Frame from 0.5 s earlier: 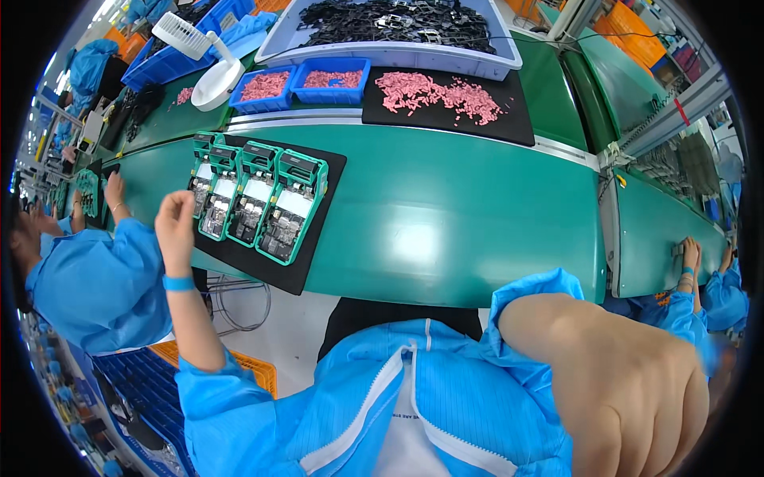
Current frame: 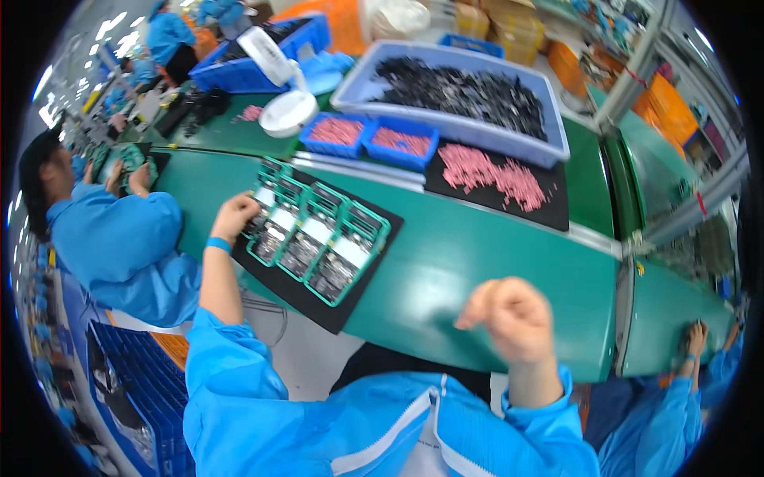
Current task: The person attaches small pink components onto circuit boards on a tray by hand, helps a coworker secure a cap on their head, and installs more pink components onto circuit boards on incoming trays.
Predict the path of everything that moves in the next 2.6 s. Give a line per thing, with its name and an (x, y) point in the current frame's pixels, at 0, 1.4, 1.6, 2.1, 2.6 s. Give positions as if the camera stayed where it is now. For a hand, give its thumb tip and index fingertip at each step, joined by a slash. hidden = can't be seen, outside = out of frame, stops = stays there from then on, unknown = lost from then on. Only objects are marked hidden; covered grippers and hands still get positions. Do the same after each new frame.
black tray of green-cased circuit boards: (313, 242) (367, 282) stops
left hand: (253, 209)/(252, 210) (294, 389)/(299, 389) (245, 365)/(246, 362) (237, 224)/(228, 213) (413, 252)/(409, 250)
right hand: (504, 322)/(498, 326) (452, 214)/(455, 215) (456, 217)/(460, 218) (452, 220)/(455, 223) (455, 237)/(450, 222)

